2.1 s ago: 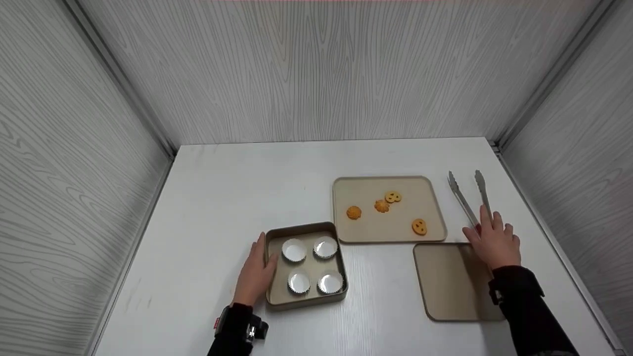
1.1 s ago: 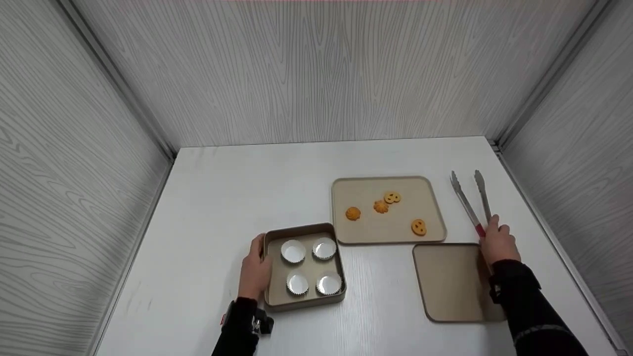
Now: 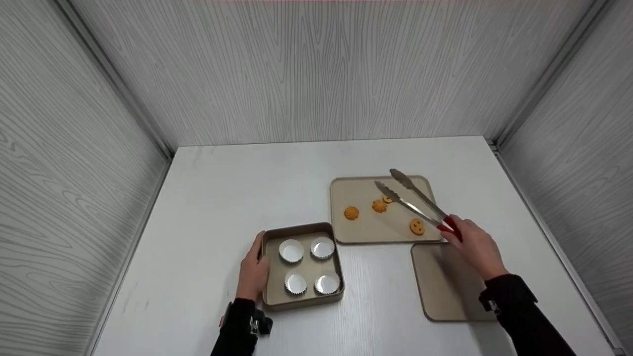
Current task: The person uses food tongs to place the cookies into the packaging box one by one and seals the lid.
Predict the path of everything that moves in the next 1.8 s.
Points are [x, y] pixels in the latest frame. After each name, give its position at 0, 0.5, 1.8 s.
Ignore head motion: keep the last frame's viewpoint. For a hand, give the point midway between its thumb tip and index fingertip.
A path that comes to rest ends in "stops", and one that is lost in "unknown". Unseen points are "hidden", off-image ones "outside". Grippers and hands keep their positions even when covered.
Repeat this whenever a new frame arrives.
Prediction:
metal tongs with red handles: [424, 206] [395, 222] [387, 227]
right hand: [441, 222] [418, 236] [408, 238]

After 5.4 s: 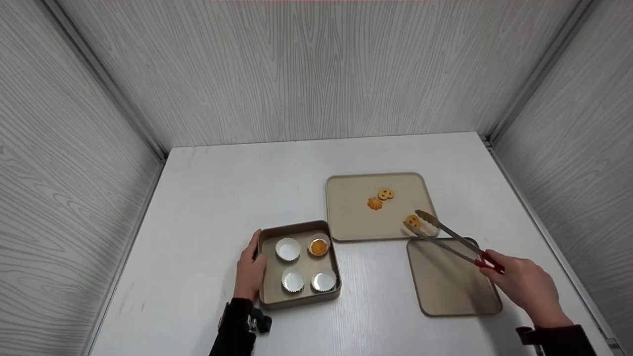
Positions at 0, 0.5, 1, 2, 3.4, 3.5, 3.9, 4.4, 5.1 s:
metal tongs with red handles: [454, 243] [454, 244] [452, 243] [452, 243] [457, 241] [457, 242] [458, 242] [456, 239] [444, 232]
pretzel-shaped cookie: [412, 222] [412, 222] [412, 222] [413, 221] [417, 222] [417, 221] [420, 219] [422, 216] [409, 208]

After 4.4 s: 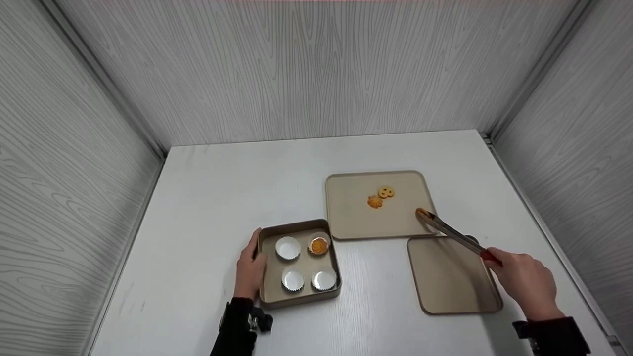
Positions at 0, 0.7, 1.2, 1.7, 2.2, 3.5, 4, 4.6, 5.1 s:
metal tongs with red handles: [457, 236] [445, 230] [425, 226] [379, 231] [346, 241] [324, 256] [323, 256] [325, 254] [331, 249]
pretzel-shaped cookie: [422, 214] [409, 206] [388, 202] [341, 212] [306, 226] [287, 243] [286, 244] [289, 251] [289, 251]
right hand: [482, 254] [470, 248] [449, 242] [406, 242] [374, 251] [350, 265] [350, 264] [352, 265] [358, 260]

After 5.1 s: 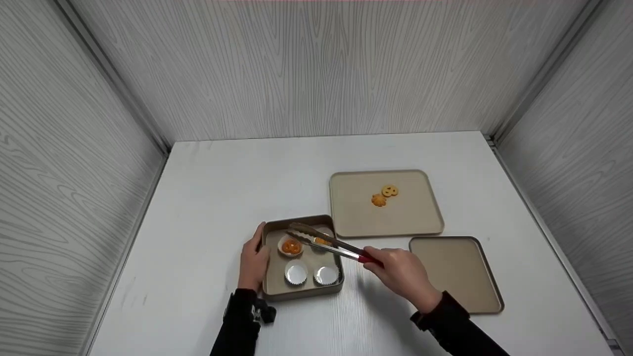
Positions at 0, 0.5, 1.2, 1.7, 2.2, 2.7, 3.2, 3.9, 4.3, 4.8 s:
metal tongs with red handles: [334, 245] [357, 228] [386, 215] [397, 213] [403, 215] stops
right hand: [361, 257] [381, 243] [407, 234] [416, 234] [422, 237] stops

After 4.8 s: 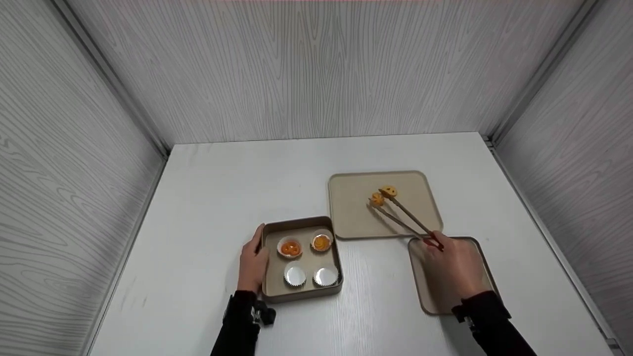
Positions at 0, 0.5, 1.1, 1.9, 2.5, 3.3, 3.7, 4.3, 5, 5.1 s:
metal tongs with red handles: [404, 219] [404, 220] [404, 221] [403, 222] [398, 226] [381, 256] [378, 269] stops
flower-shaped cookie: [377, 199] [375, 200] [374, 203] [373, 204] [363, 205] [331, 240] [326, 258] [326, 266] stops
right hand: [425, 237] [424, 237] [425, 238] [426, 239] [423, 240] [408, 266] [407, 273] stops

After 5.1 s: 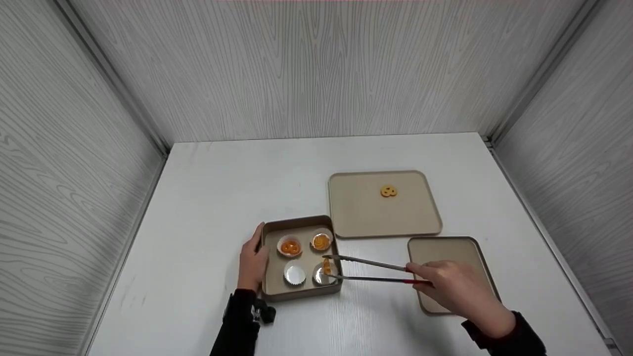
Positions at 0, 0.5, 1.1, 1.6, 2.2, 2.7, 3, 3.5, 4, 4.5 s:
metal tongs with red handles: [376, 271] [376, 271] [384, 251] [408, 217] [421, 212] [421, 214] [417, 213] stops
right hand: [405, 274] [405, 274] [416, 258] [434, 236] [441, 234] [439, 236] [435, 232] stops

